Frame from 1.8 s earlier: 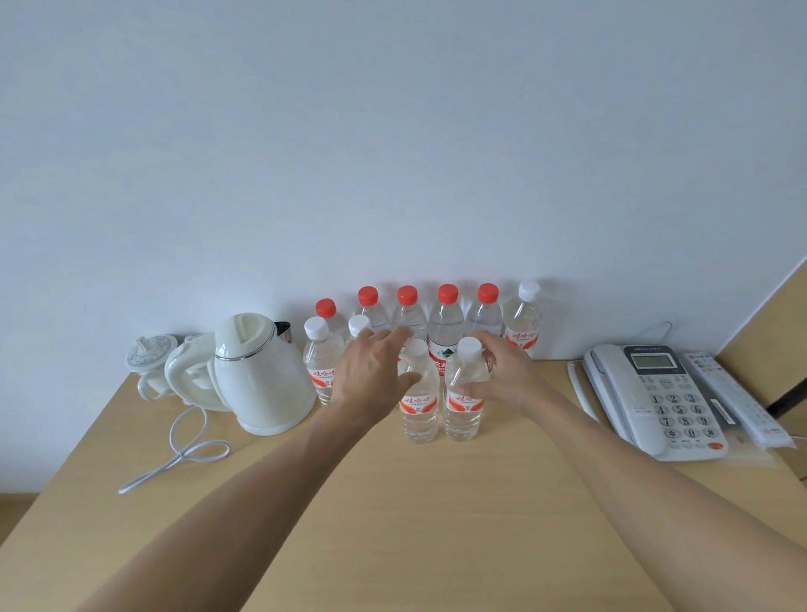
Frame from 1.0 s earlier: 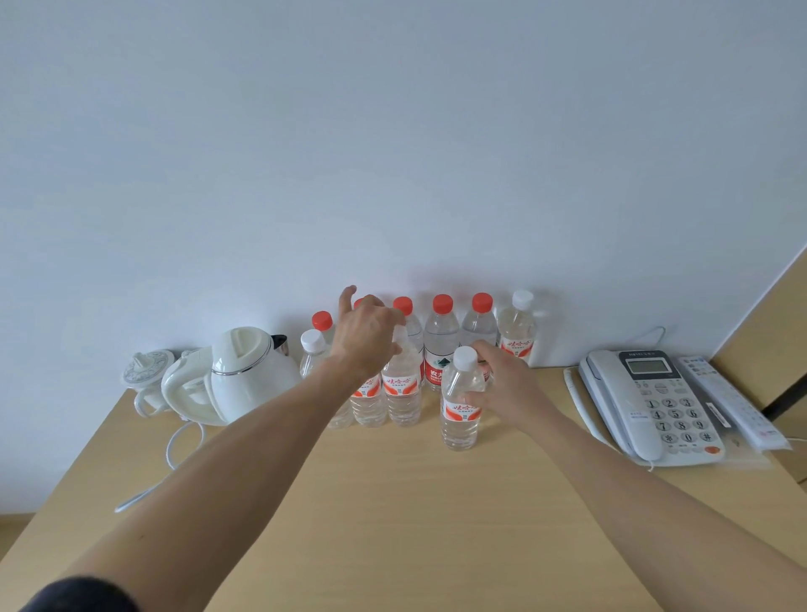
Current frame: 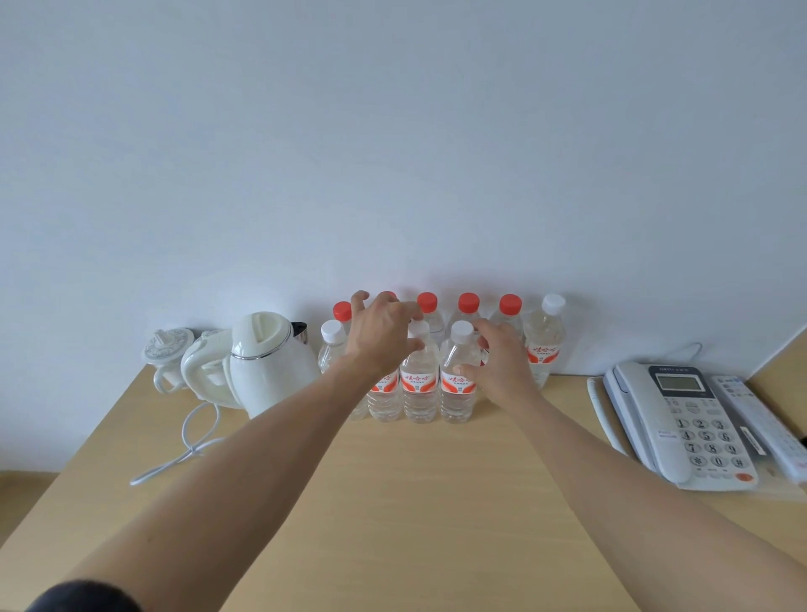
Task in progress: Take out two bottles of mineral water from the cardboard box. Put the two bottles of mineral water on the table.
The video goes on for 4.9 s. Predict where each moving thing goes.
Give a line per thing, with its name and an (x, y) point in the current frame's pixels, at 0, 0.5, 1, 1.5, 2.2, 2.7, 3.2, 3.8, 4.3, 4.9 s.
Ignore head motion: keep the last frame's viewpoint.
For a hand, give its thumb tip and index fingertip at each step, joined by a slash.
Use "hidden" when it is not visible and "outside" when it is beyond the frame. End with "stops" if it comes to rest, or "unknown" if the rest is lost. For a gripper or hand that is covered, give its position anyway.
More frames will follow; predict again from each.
left hand: (422, 339)/(415, 313) (423, 339)/(416, 315) (409, 299)/(405, 280) (497, 279)/(495, 255) outside unknown
right hand: (457, 368)/(464, 322) (459, 368)/(467, 321) (484, 350)/(477, 319) (550, 304)/(563, 284) outside unknown

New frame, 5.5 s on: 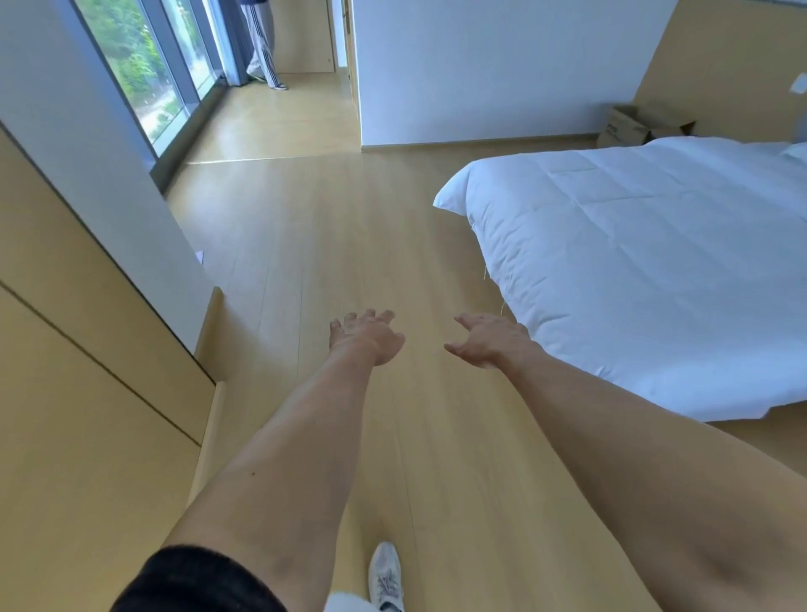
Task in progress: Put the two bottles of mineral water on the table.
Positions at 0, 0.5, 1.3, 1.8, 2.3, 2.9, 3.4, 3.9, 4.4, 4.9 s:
left hand: (399, 331)/(389, 311) (374, 234)/(369, 224) (386, 148)/(380, 145) (379, 116)/(376, 115) (376, 90)/(378, 87) (406, 63)/(406, 64) (432, 55)/(434, 56) (456, 47)/(461, 49) (497, 46)/(502, 47) (540, 43)/(544, 45)
right hand: (445, 340)/(458, 314) (409, 237)/(420, 225) (404, 156)/(411, 152) (394, 126)/(402, 123) (397, 100)/(405, 99) (421, 72)/(427, 73) (445, 63)/(452, 64) (466, 54)/(475, 56) (502, 53)/(511, 56) (542, 49)/(552, 51)

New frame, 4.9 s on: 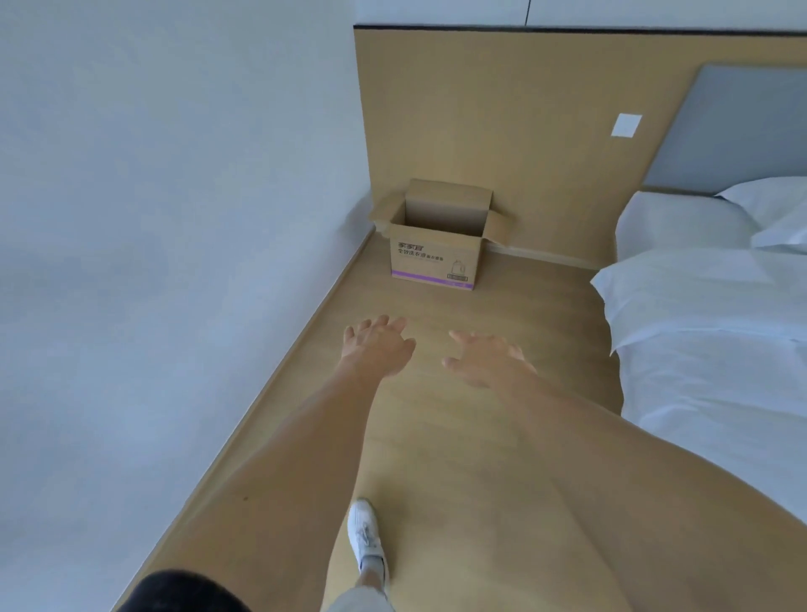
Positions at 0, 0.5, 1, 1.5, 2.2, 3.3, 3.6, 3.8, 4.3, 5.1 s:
green-label water bottle: hidden hidden (460, 242) (460, 242) (460, 242) (460, 242) (460, 242) (460, 242) (461, 244) (442, 243)
left hand: (409, 338)/(404, 319) (390, 226)/(393, 215) (397, 190)/(401, 184) (419, 155)/(422, 150) (442, 142)/(444, 141) (437, 196)/(438, 197) (446, 219)/(448, 219) (449, 232)/(452, 230) (459, 247)/(463, 243) (441, 246)/(442, 245)
right hand: (444, 357)/(454, 330) (422, 229)/(436, 220) (422, 188)/(435, 183) (443, 155)/(452, 157) (461, 143)/(470, 144) (459, 201)/(466, 206) (462, 224)/(469, 227) (463, 235)/(473, 236) (467, 251)/(473, 250) (460, 248)/(461, 248)

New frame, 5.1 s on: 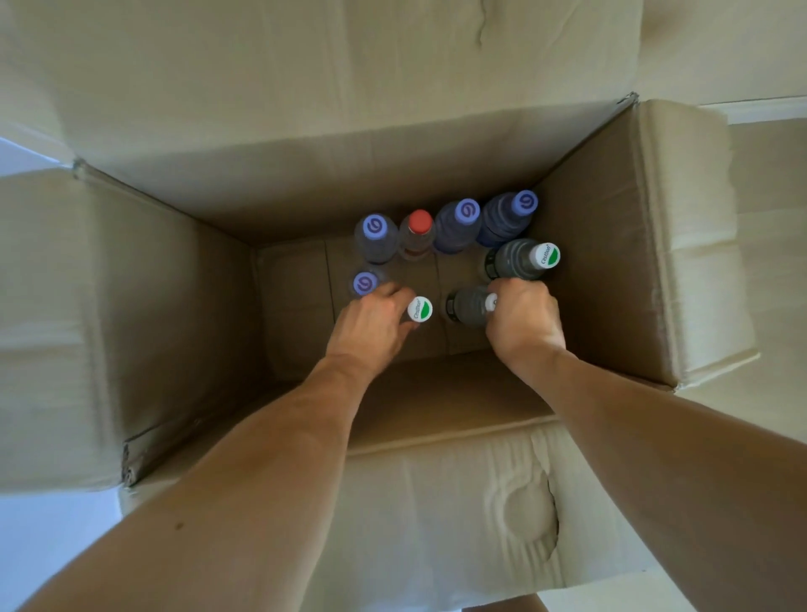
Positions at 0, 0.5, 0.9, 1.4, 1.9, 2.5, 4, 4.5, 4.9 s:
green-label water bottle: (415, 308) (407, 325) (405, 327) (417, 293) (384, 212) hidden hidden hidden hidden
green-label water bottle: (472, 305) (464, 305) (467, 306) (489, 277) (523, 217) hidden hidden hidden hidden
left hand: (413, 320)/(409, 298) (406, 345)/(411, 304) (395, 347)/(405, 300) (424, 333)/(416, 279) (442, 132)/(412, 137) unknown
right hand: (497, 311)/(495, 299) (465, 317)/(461, 281) (468, 338)/(460, 279) (485, 313)/(485, 263) (558, 165)/(523, 154) unknown

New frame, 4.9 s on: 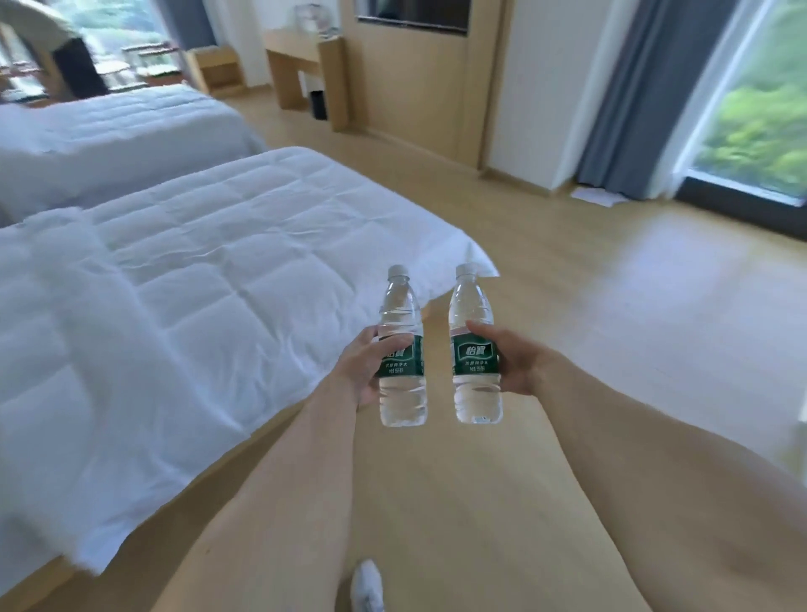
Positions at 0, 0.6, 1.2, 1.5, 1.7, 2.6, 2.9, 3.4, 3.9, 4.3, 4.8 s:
green-label water bottle: (401, 350) (471, 268) (517, 221) (549, 194) (568, 169) (544, 118) (525, 111) (498, 93) (468, 77) (425, 65) (388, 50)
green-label water bottle: (474, 347) (528, 277) (567, 233) (599, 203) (617, 181) (572, 118) (552, 109) (519, 92) (489, 75) (443, 64) (405, 47)
left hand: (412, 346)/(402, 336) (480, 261)/(483, 266) (528, 210)/(530, 218) (560, 184)/(555, 193) (581, 159)/(572, 169) (553, 109)/(543, 116) (532, 103)/(522, 110) (503, 82)/(493, 93) (472, 67)/(466, 76) (429, 55)/(424, 64) (391, 43)/(386, 49)
right hand: (461, 327)/(455, 342) (524, 254)/(518, 271) (565, 212)/(559, 229) (597, 183)/(589, 200) (616, 162)/(607, 178) (570, 105)/(565, 120) (549, 97)/(545, 111) (517, 81)/(513, 94) (486, 66)/(483, 79) (439, 55)/(436, 67) (401, 39)/(399, 49)

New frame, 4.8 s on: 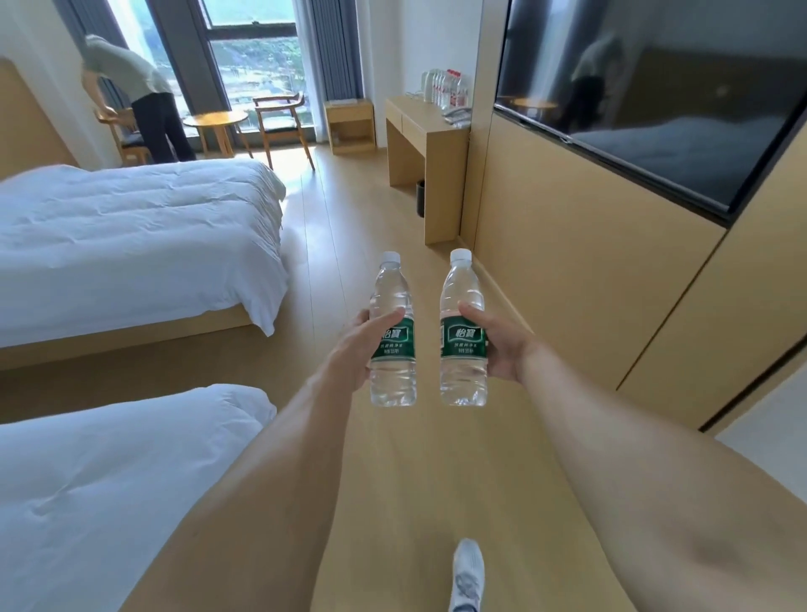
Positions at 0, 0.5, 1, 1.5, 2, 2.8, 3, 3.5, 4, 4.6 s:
green-label water bottle: (392, 332) (389, 240) (380, 198) (366, 166) (364, 147) (359, 124) (356, 117) (360, 106) (367, 95) (386, 89)
green-label water bottle: (463, 331) (436, 234) (417, 197) (395, 164) (387, 146) (380, 124) (375, 117) (378, 108) (382, 98) (397, 90)
left hand: (407, 315)/(394, 317) (399, 220)/(389, 230) (389, 185)/(380, 193) (372, 154)/(367, 163) (369, 137)/(364, 145) (363, 116)/(359, 123) (360, 109)/(357, 116) (364, 100)/(361, 105) (370, 90)/(368, 94) (389, 84)/(388, 89)
right hand: (454, 307)/(443, 326) (427, 216)/(423, 234) (411, 183)/(409, 198) (390, 151)/(388, 165) (382, 133)/(381, 150) (376, 115)/(374, 127) (371, 108)/(369, 119) (374, 100)/(373, 109) (379, 91)/(378, 99) (395, 83)/(395, 92)

